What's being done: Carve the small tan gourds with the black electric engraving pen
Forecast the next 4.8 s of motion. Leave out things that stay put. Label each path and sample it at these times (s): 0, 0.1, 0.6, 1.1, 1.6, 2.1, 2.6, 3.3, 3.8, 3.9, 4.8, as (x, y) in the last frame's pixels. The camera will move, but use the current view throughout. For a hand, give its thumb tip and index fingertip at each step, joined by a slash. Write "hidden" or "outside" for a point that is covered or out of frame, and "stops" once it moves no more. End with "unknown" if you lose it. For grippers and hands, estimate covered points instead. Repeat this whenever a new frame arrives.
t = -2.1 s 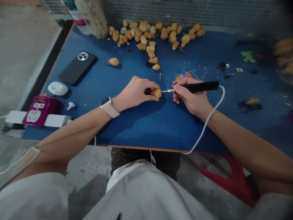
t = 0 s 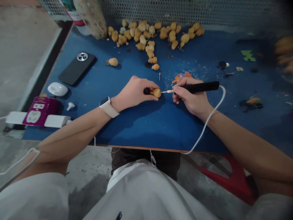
small tan gourd: (157, 93) (156, 92) (156, 93) (156, 92) (156, 92) (156, 92) (156, 92) (156, 88) (155, 78) (153, 74) (149, 86)
black electric engraving pen: (194, 88) (192, 87) (193, 88) (192, 87) (196, 86) (194, 88) (193, 88) (195, 95) (202, 87) (203, 83) (179, 99)
left hand: (157, 97)/(158, 92) (157, 97)/(158, 92) (157, 97)/(158, 92) (157, 98)/(158, 92) (157, 97)/(157, 92) (157, 98)/(158, 91) (158, 98)/(158, 93) (162, 81)/(157, 92) (157, 73)/(157, 79) (155, 71)/(156, 76) (150, 93)/(153, 88)
right hand: (168, 85)/(174, 91) (167, 86)/(173, 91) (167, 86)/(173, 92) (167, 86)/(173, 92) (172, 81)/(178, 90) (168, 85)/(174, 91) (168, 86)/(173, 91) (170, 98)/(174, 88) (185, 83)/(181, 79) (182, 80)/(184, 77) (163, 101)/(171, 93)

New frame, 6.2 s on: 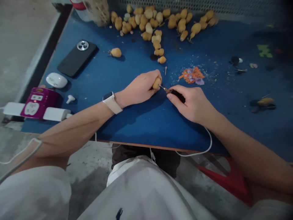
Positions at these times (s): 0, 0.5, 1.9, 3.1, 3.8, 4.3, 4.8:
right hand: (166, 95)/(164, 95) (166, 95)/(164, 96) (168, 93)/(166, 96) (167, 94)/(167, 98) (169, 94)/(170, 99) stops

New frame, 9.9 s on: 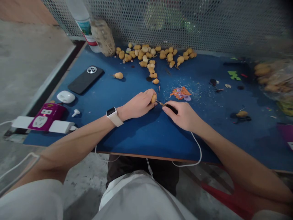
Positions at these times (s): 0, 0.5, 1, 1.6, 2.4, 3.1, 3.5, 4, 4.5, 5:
black electric engraving pen: (175, 110) (175, 110) (175, 110) (173, 110) (173, 109) (174, 109) (174, 109) (174, 109) (174, 109) (171, 105)

